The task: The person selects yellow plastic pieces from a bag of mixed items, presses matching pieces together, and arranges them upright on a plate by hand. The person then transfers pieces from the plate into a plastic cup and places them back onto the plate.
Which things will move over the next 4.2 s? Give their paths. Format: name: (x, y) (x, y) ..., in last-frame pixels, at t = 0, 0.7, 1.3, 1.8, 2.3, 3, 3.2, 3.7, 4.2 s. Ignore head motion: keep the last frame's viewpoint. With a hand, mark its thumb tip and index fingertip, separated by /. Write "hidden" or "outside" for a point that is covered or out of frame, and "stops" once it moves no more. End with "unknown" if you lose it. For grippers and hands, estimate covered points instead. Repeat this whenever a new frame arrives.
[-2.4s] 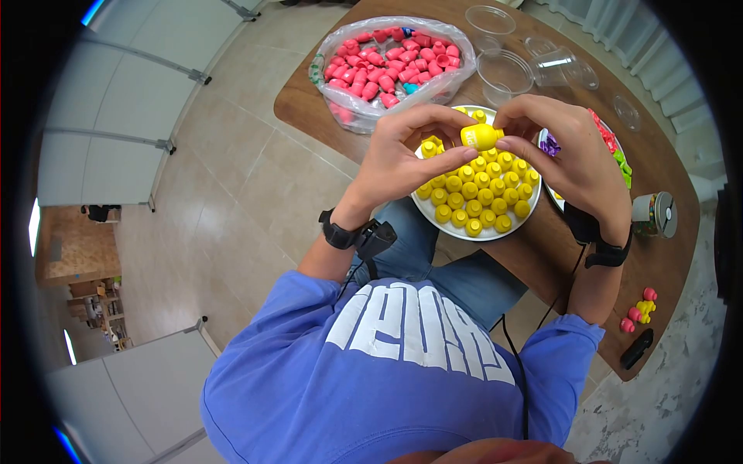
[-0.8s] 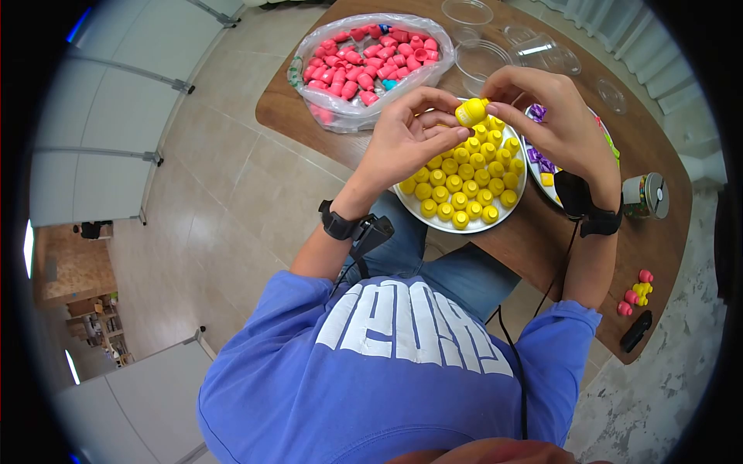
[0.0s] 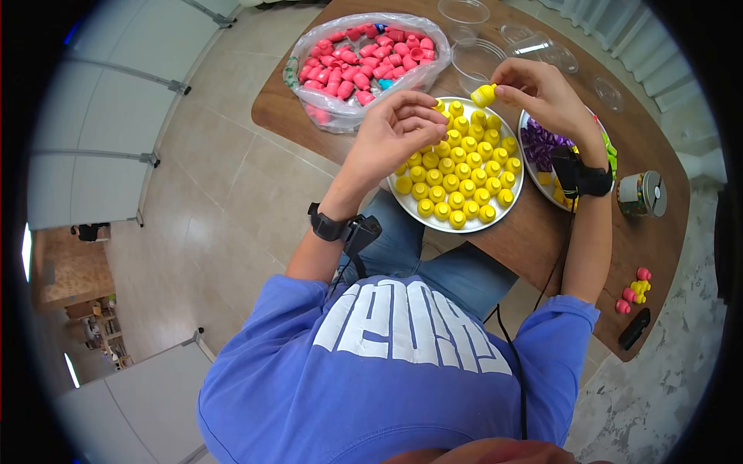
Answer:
yellow plastic bottle-shaped piece: (484, 95) (474, 102) (467, 110) stops
left hand: (441, 128)/(435, 103) (412, 131)/(409, 108) (405, 133)/(403, 112) (413, 376)/(433, 350) (280, 353)/(307, 336) (395, 261)/(430, 233) (376, 127)/(373, 114) (362, 139)/(352, 129) (363, 140)/(353, 130)
right hand: (500, 91)/(498, 83) (488, 98)/(488, 90) (479, 102)/(472, 96) (507, 91)/(502, 76) (509, 93)/(508, 82) (507, 96)/(500, 84) (506, 100)/(498, 85) (507, 117)/(497, 98) (510, 119)/(501, 97)

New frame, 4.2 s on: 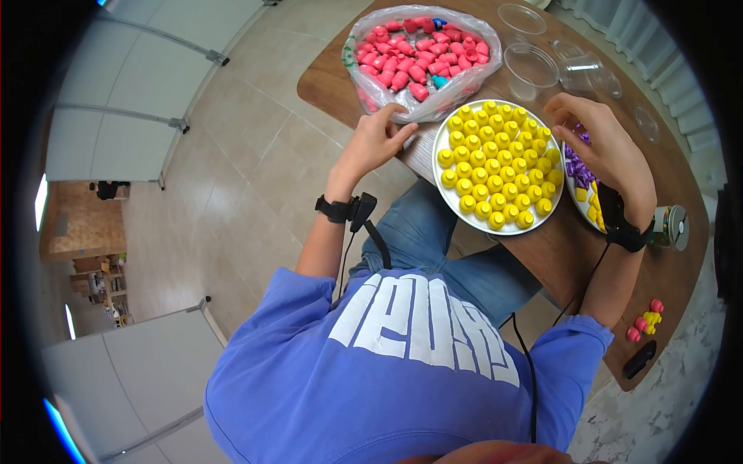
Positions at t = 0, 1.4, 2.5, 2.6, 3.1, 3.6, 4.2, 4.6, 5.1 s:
left hand: (415, 128)/(405, 117) (416, 127)/(408, 104) (427, 125)/(423, 96) (431, 125)/(428, 97) (445, 138)/(446, 107) (479, 162)/(483, 137) (425, 146)/(432, 129) (421, 146)/(424, 132) (429, 117)/(437, 118)
right hand: (562, 131)/(556, 109) (554, 116)/(563, 105) (575, 138)/(544, 151) (582, 140)/(548, 154) (545, 163)/(533, 161) (505, 152)/(523, 144) (584, 141)/(561, 107) (577, 212)/(580, 198) (596, 253)/(590, 251)

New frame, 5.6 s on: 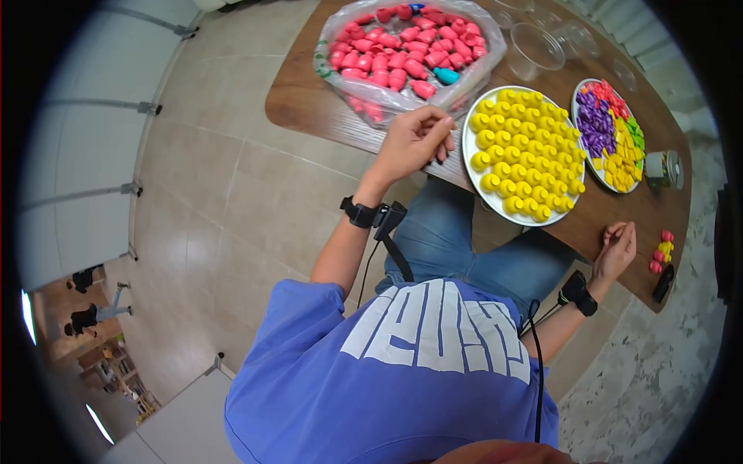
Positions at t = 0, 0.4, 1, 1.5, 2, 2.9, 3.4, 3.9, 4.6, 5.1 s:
clear plastic bag of pink pieces: (410, 58) (410, 58) (410, 58) (410, 58) (410, 58) (393, 72) stops
left hand: (450, 122)/(452, 128) (450, 123)/(453, 130) (450, 123)/(453, 129) (449, 123)/(451, 129) (403, 100)/(405, 92) (336, 112)/(329, 107) (335, 114)/(318, 108) (328, 111)/(314, 105) (347, 178)/(351, 179) (388, 196)/(386, 193)

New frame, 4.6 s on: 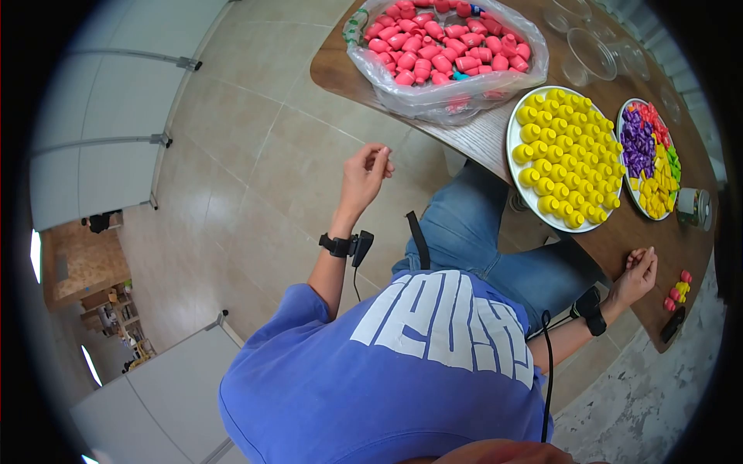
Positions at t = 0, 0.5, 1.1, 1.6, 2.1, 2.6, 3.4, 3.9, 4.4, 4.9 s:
left hand: (385, 149)/(388, 151) (424, 174)/(421, 172) (427, 237)/(424, 219) (422, 210)/(423, 207) (429, 126)/(433, 114) (438, 97)/(432, 77) (449, 97)/(433, 74) (440, 93)/(431, 62) (451, 94)/(436, 69) (445, 93)/(435, 75)

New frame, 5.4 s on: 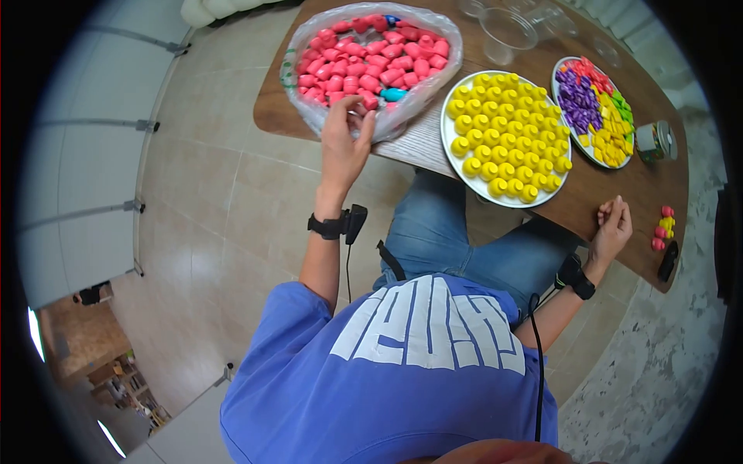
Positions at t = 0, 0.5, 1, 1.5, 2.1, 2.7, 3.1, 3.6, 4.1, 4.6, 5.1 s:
left hand: (372, 114)/(360, 100) (424, 155)/(422, 146) (442, 157)/(439, 144) (451, 167)/(446, 140) (457, 166)/(450, 147) (455, 160)/(451, 138) (453, 160)/(446, 134) (452, 157)/(444, 126) (451, 155)/(444, 137) (457, 157)/(447, 141) (458, 161)/(448, 144)

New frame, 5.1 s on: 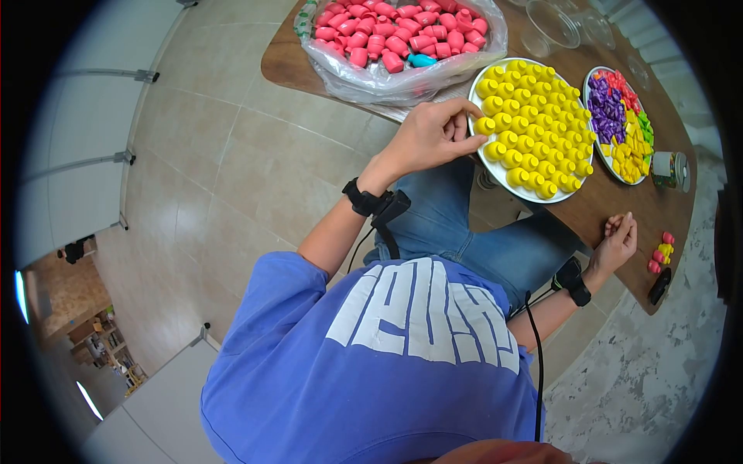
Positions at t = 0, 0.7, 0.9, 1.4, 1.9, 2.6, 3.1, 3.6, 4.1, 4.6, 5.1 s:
left hand: (483, 141)/(474, 122) (484, 143)/(477, 121) (484, 142)/(477, 122) (484, 143)/(478, 122) (481, 143)/(481, 123) (479, 141)/(483, 120) (481, 140)/(478, 121) (468, 133)/(468, 114) (466, 131)/(469, 114) (470, 128)/(467, 117) (470, 124)/(470, 114)

